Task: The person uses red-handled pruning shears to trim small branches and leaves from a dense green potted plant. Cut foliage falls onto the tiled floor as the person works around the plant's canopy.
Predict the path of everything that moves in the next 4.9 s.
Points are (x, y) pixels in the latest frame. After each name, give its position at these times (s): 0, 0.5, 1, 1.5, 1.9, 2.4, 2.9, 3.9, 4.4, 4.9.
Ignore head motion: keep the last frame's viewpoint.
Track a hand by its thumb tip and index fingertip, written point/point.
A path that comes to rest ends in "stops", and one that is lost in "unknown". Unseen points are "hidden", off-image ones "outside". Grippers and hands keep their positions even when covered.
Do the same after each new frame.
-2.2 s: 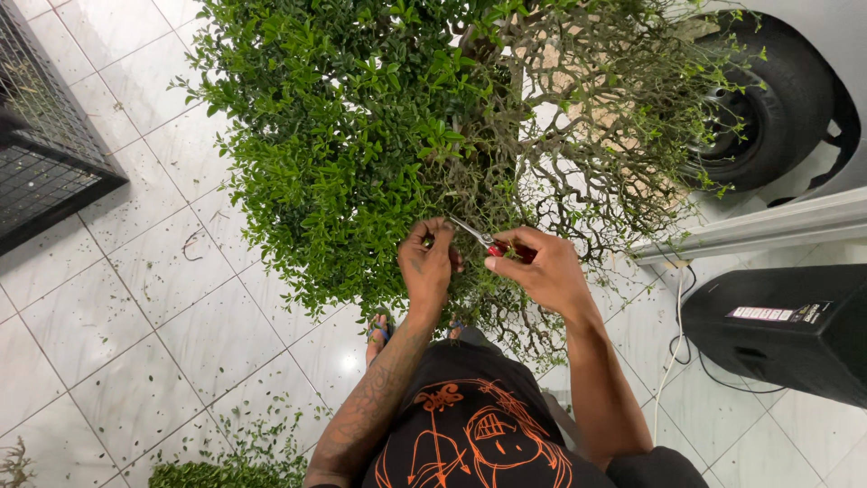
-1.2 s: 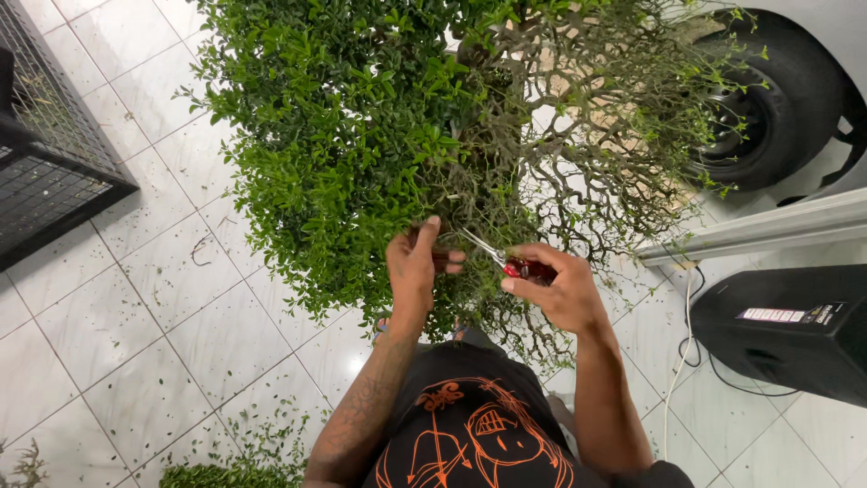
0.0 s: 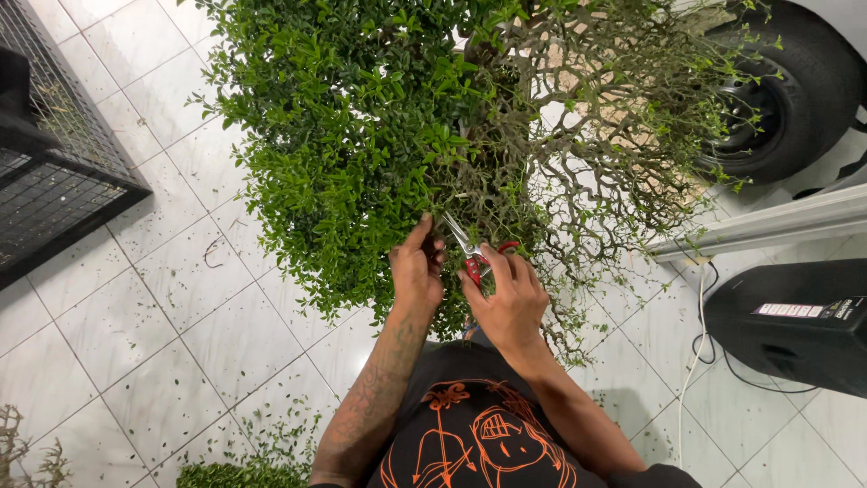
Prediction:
left hand: (431, 213)/(434, 228) (430, 213)/(436, 227) (429, 213)/(436, 224) (431, 214)/(437, 223) (429, 215)/(435, 224) (430, 210)/(439, 227) (436, 205)/(445, 220) (439, 217)/(443, 244) (441, 219)/(438, 226) (448, 224)/(409, 242)
right hand: (460, 272)/(484, 246) (467, 271)/(488, 247) (464, 266)/(485, 240) (463, 265)/(484, 239) (466, 264)/(486, 238) (463, 261)/(483, 236) (470, 279)/(490, 252) (463, 266)/(478, 244) (478, 260)/(489, 242) (472, 262)/(481, 247)

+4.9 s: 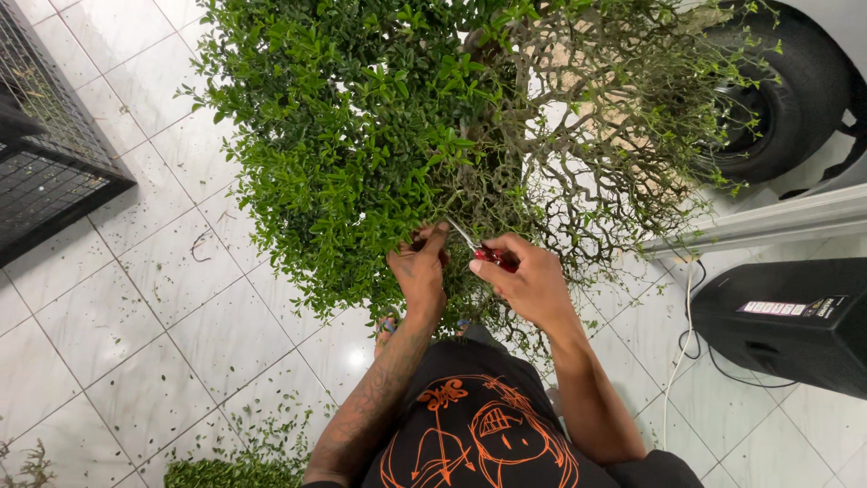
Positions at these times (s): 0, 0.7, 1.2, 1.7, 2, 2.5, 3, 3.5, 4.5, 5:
red-handled pruning shears: (482, 252) (501, 273) (517, 290) (513, 269) (510, 266) (506, 271) (495, 259) (496, 258) (476, 266) (469, 260)
left hand: (448, 224)/(406, 242) (448, 215)/(415, 238) (454, 220)/(466, 240) (462, 221)/(467, 236) (462, 222)/(467, 235) (460, 226)/(465, 239) (460, 228)/(466, 239) (461, 228)/(466, 239) (442, 220)/(452, 233) (441, 224)/(450, 232)
right hand: (475, 265)/(483, 250) (498, 290)/(502, 269) (510, 308)/(515, 280) (504, 287)/(516, 264) (501, 284)/(514, 262) (503, 284)/(504, 273) (485, 270)/(492, 264) (487, 268)/(493, 262) (465, 283)/(481, 266) (460, 278)/(476, 261)

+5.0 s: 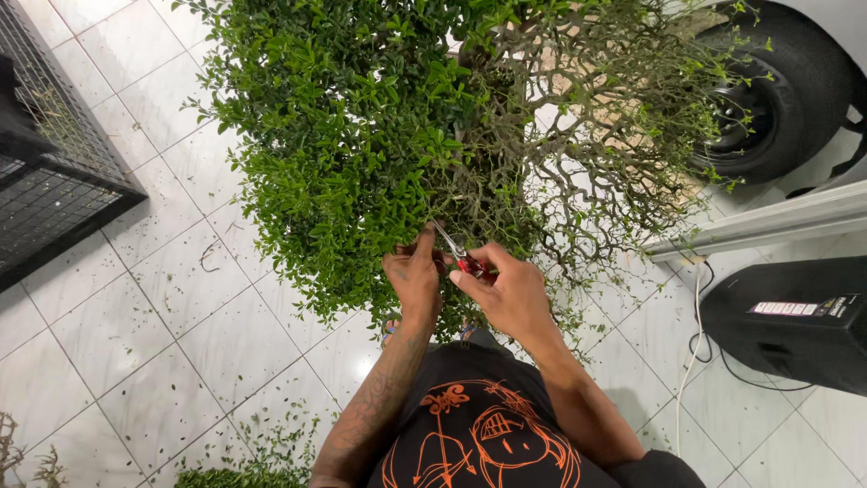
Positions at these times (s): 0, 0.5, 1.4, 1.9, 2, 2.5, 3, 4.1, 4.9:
left hand: (436, 225)/(445, 233) (433, 225)/(442, 241) (435, 224)/(442, 244) (414, 219)/(416, 247) (417, 222)/(420, 246) (427, 227)/(433, 250) (422, 232)/(423, 254) (408, 234)/(419, 249) (409, 237)/(415, 258)
right hand: (454, 276)/(470, 260) (454, 274)/(468, 259) (464, 272)/(472, 255) (462, 270)/(477, 241) (459, 269)/(474, 242) (461, 270)/(474, 245) (463, 277)/(474, 250) (457, 276)/(466, 248) (452, 275)/(465, 248)

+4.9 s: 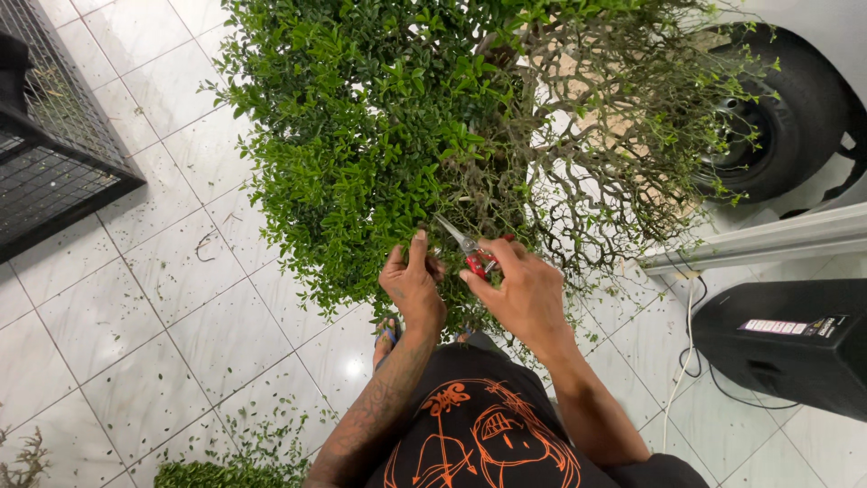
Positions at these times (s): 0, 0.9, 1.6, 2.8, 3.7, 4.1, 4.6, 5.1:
red-handled pruning shears: (473, 252) (479, 264) (477, 260) (472, 271) (455, 260) (454, 258) (454, 258) (457, 264)
left hand: (424, 232)/(428, 254) (432, 234)/(431, 237) (436, 231)/(434, 229) (430, 240)/(430, 239) (397, 226)/(405, 246) (399, 227)/(408, 238) (399, 226)/(412, 231) (400, 231)/(411, 231)
right hand: (466, 272)/(479, 247) (475, 286)/(486, 258) (470, 283)/(481, 250) (471, 294)/(479, 271) (449, 282)/(462, 250) (448, 280)/(459, 249) (449, 276)/(459, 251) (449, 287)/(463, 255)

